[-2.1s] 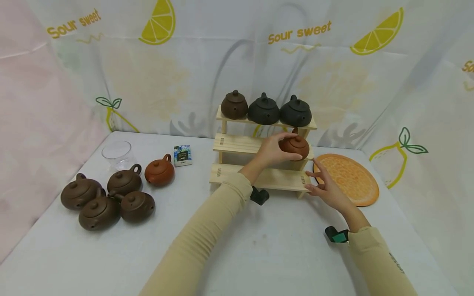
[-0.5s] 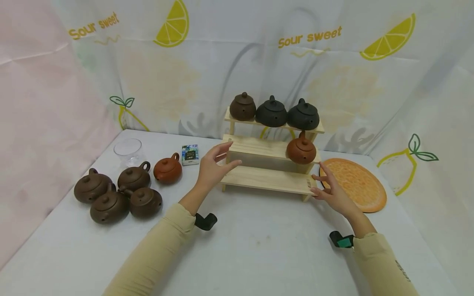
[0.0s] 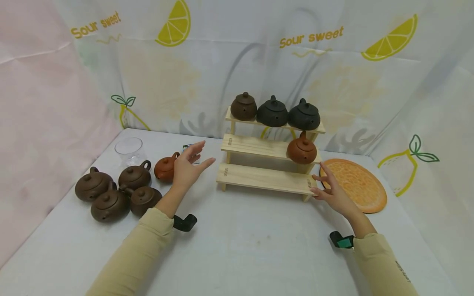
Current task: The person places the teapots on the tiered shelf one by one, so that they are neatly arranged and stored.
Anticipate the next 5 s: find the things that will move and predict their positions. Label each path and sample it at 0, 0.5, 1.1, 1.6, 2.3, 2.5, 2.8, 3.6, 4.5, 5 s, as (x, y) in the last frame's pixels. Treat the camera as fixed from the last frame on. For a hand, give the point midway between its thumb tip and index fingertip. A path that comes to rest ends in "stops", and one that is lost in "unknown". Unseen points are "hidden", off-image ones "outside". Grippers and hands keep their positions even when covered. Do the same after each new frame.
reddish-brown clay teapot: (166, 169) (169, 167) (171, 165) (182, 167) (184, 168) (185, 168) (187, 166) (200, 150) (242, 146) (257, 146)
left hand: (205, 150) (181, 149) (175, 156) (181, 164) (182, 166) (183, 166) (185, 163) (200, 147) (243, 144) (259, 144)

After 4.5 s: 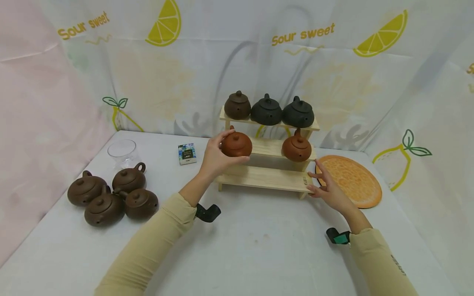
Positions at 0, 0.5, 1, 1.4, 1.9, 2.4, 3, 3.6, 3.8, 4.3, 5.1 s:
reddish-brown clay teapot: (236, 146) (252, 145) (265, 145) (270, 142) stops
left hand: (238, 143) (253, 143) (267, 144) (272, 141) (269, 139) (259, 142) (224, 154) (188, 166) (177, 173) (150, 182) (144, 207)

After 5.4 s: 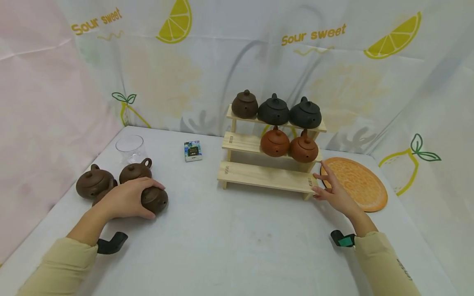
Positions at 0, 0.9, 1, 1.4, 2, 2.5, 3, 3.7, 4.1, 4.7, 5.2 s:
small dark brown clay teapot: (153, 199) (199, 164) (204, 160) (226, 147) (237, 139) (238, 139) (239, 138) (244, 138) stops
left hand: (155, 204) (197, 167) (202, 163) (223, 150) (237, 141) (236, 138) (238, 137) (238, 136) (237, 137) (218, 138) (176, 140)

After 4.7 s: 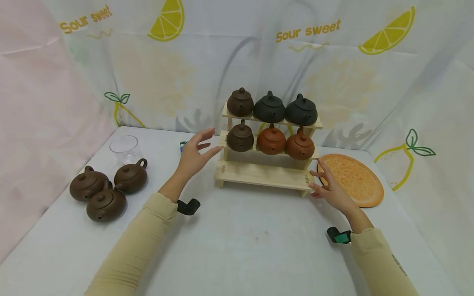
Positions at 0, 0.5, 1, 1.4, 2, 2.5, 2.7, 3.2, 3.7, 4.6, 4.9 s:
round brown clay teapot: (130, 178) (130, 178) (130, 178) (130, 178) (139, 176) (137, 175) (140, 174) (167, 169) (195, 168) (251, 179) (268, 178)
left hand: (213, 138) (171, 140) (139, 146) (134, 150) (142, 161) (137, 172) (143, 171) (166, 164) (195, 166) (254, 179) (271, 179)

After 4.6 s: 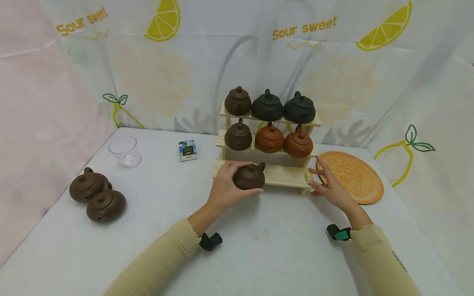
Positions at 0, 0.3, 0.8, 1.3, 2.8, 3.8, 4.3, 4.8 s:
round brown clay teapot: (249, 178) (266, 177) (284, 175) (292, 175) (296, 175) stops
left hand: (253, 178) (270, 178) (288, 175) (293, 174) (271, 181) (158, 177) (109, 193) (100, 204)

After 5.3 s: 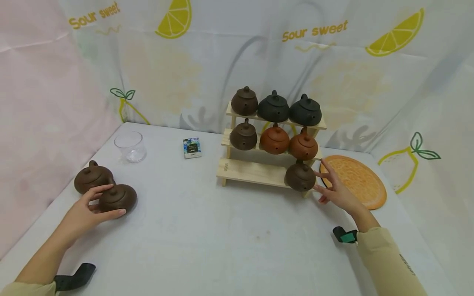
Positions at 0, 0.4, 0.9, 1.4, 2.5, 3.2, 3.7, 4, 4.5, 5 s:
wide brown clay teapot: (118, 199) (122, 199) (144, 189) (174, 181) (231, 177) (260, 174) (268, 173) (270, 173) stops
left hand: (110, 197) (119, 195) (141, 188) (171, 180) (231, 177) (261, 175) (269, 173) (272, 173) (268, 173) (228, 169)

